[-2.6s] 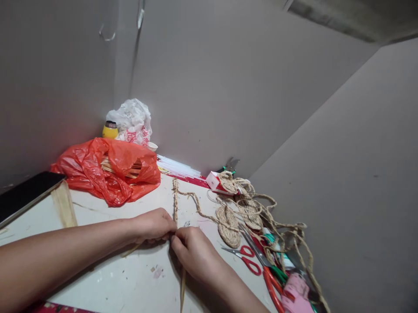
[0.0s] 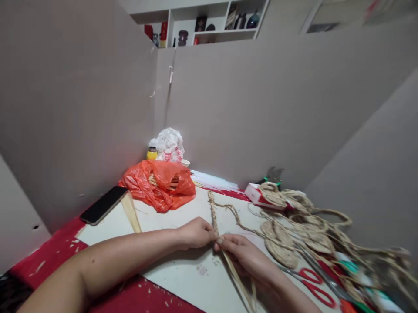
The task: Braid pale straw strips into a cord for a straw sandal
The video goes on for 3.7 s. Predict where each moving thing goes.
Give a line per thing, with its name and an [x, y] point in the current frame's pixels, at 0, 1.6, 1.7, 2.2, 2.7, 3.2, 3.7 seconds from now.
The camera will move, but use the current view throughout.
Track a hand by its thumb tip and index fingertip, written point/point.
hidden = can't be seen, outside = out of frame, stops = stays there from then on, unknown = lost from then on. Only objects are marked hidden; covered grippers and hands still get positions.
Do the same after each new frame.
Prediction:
wide pale straw husk: [131, 214] [149, 191] [161, 183] [224, 278] [188, 282] [194, 293] [194, 288]
right hand: [215, 239]/[217, 249] [147, 176]/[147, 179] [160, 165]/[164, 170] [214, 254]/[217, 258] [215, 255]/[220, 261] [211, 247]/[218, 262] [211, 255]/[217, 263]

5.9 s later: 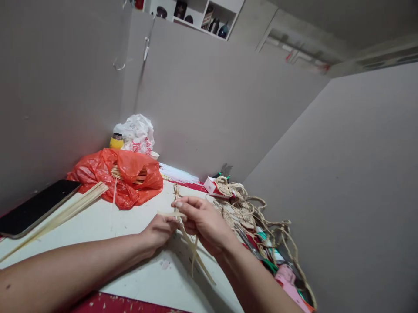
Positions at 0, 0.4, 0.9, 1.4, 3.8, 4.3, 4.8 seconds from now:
braided straw cord: hidden [178, 204] [182, 205] [183, 205] stops
narrow pale straw strip: [189, 243] [170, 242] [171, 242] [173, 247] [145, 264] [151, 244] [146, 266]
right hand: [172, 203]/[171, 207] [186, 212]/[181, 217] [185, 222]/[188, 232] [185, 223]/[188, 237] [181, 226]/[187, 234] stops

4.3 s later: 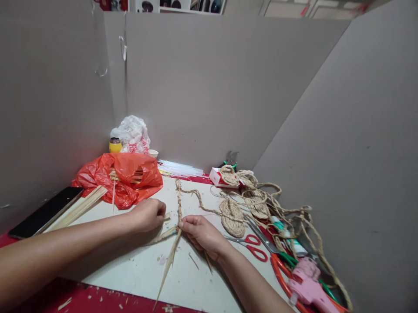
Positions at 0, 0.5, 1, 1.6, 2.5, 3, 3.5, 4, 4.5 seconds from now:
narrow pale straw strip: [145, 242] [136, 263] [138, 265] [144, 263] [144, 265] [151, 268] [146, 276] hidden hidden
left hand: [160, 217]/[161, 220] [171, 232]/[171, 230] [180, 225]/[174, 227] [176, 224]/[175, 226] [171, 222]/[170, 228] [168, 224]/[170, 229] [170, 235]/[174, 231] [172, 225]/[174, 214] [176, 230]/[177, 232]
right hand: [177, 223]/[184, 230] [176, 221]/[184, 229] [176, 220]/[183, 228] [176, 218]/[184, 228] [176, 226]/[183, 235] [172, 228]/[176, 237] [169, 223]/[182, 236] [172, 224]/[179, 232] [173, 223]/[179, 236]

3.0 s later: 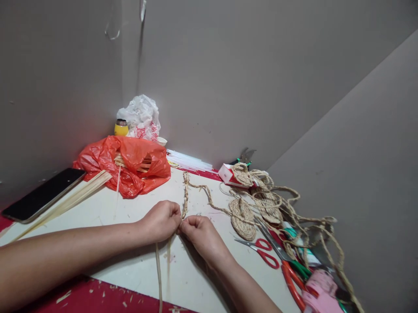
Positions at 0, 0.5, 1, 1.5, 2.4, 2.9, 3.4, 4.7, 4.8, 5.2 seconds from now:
narrow pale straw strip: [159, 268] [153, 277] hidden hidden hidden hidden hidden hidden hidden hidden
left hand: [177, 220]/[179, 226] [180, 232]/[184, 228] [184, 223]/[185, 210] [187, 229]/[188, 230] [187, 226]/[181, 233] [185, 228]/[183, 234] [183, 228]/[178, 231] [181, 224]/[178, 233] [180, 222]/[175, 232] [172, 247]/[181, 245]
right hand: [181, 224]/[184, 235] [180, 220]/[193, 236] [185, 222]/[191, 231] [186, 221]/[191, 235] [187, 228]/[193, 242] [188, 232]/[188, 241] [185, 237]/[188, 254] [184, 221]/[193, 236] [184, 221]/[187, 236] [182, 223]/[188, 236]

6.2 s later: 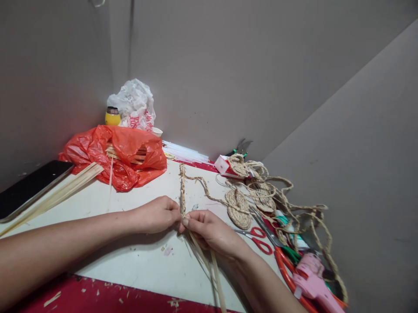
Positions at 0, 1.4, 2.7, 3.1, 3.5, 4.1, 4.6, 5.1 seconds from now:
left hand: [182, 218]/[182, 231] [190, 220]/[181, 224] unknown
right hand: [181, 218]/[182, 231] [192, 205]/[191, 221] [179, 216]/[181, 227] [182, 215]/[184, 226] [179, 221]/[182, 232] [183, 220]/[187, 233] [173, 225]/[173, 241] [176, 253]/[190, 276]

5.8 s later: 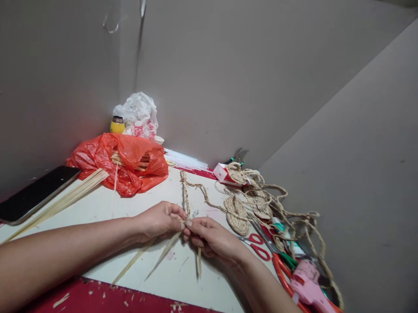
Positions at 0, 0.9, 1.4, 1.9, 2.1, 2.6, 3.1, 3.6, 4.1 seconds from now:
left hand: [188, 229]/[187, 221] [164, 271]/[180, 252] [181, 223]/[183, 231] [185, 227]/[181, 236] [182, 227]/[180, 236] [181, 225]/[181, 236] [187, 230]/[184, 238] [184, 229]/[178, 236] [184, 228]/[182, 236]
right hand: [185, 219]/[187, 236] [180, 223]/[185, 236] [184, 224]/[182, 235] [183, 228]/[181, 238] [183, 230]/[180, 240] [181, 227]/[181, 239] [180, 232]/[186, 244] [181, 233]/[190, 244] [190, 232]/[196, 244]

